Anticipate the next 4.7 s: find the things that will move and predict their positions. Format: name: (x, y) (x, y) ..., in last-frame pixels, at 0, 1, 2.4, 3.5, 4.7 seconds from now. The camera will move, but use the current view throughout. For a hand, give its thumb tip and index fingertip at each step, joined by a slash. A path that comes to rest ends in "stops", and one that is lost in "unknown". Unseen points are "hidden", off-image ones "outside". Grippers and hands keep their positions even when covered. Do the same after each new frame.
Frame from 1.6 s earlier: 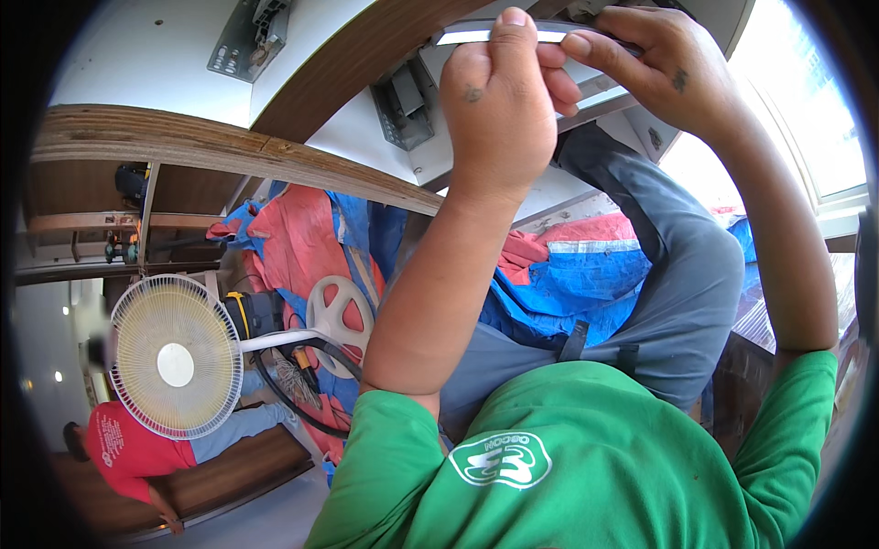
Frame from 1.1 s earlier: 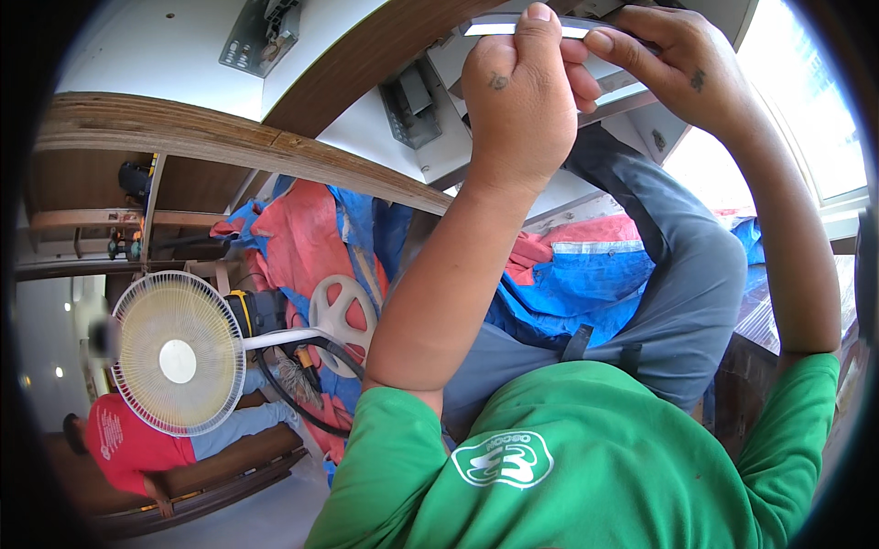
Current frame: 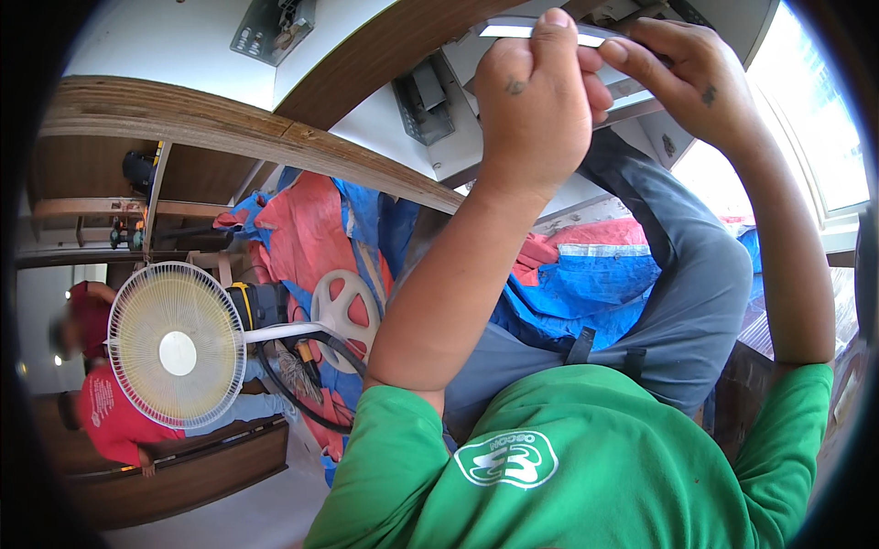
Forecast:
metal file with black and yellow handle: (588, 36) (559, 46) (561, 53) (605, 58) (565, 60)
left hand: (535, 11)/(586, 77) (492, 23)/(546, 76) (504, 25)/(551, 74) (555, 26)/(587, 83) (519, 21)/(554, 73)
right hand: (598, 56)/(616, 48) (584, 75)/(604, 58) (632, 77)/(660, 75) (661, 92)/(673, 94) (638, 88)/(660, 92)

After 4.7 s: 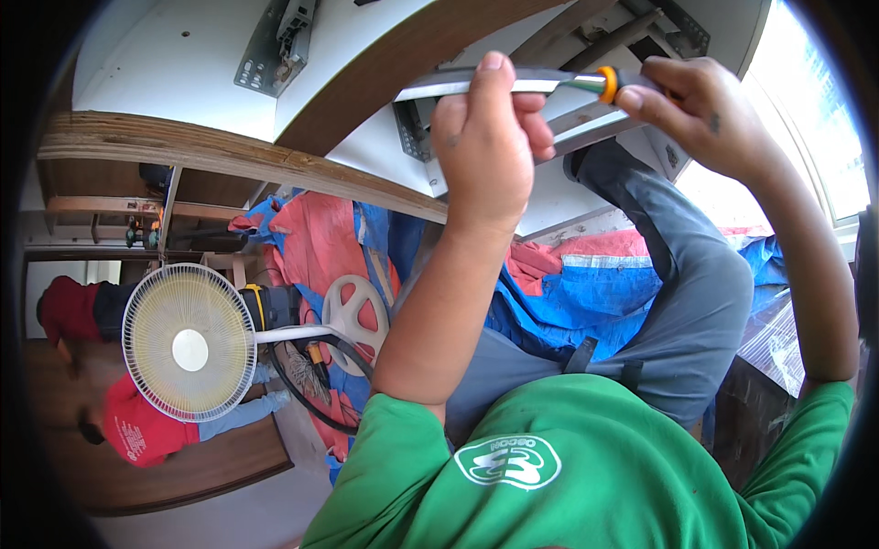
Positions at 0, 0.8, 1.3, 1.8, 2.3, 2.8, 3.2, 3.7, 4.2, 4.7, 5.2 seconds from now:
metal file with black and yellow handle: (549, 81) (575, 70) (499, 103) (663, 135) (721, 131) (695, 188) (689, 227) (647, 231) (651, 221) stops
left hand: (498, 47)/(537, 96) (494, 46)/(543, 111) (441, 78)/(484, 126) (439, 148)/(440, 116) (441, 74)/(465, 66) (532, 36)/(566, 27) (607, 55)/(607, 33) (549, 286)/(550, 304) (560, 312)/(549, 310) stops
right hand: (622, 106)/(651, 107) (618, 99)/(650, 97) (579, 107)/(629, 103) (724, 174)/(732, 211) (753, 198)/(709, 266) (682, 232)/(648, 284) (638, 265)/(633, 271) (619, 256)/(617, 257) (624, 252)/(625, 246) (624, 250)/(627, 244) (624, 254)/(629, 252)

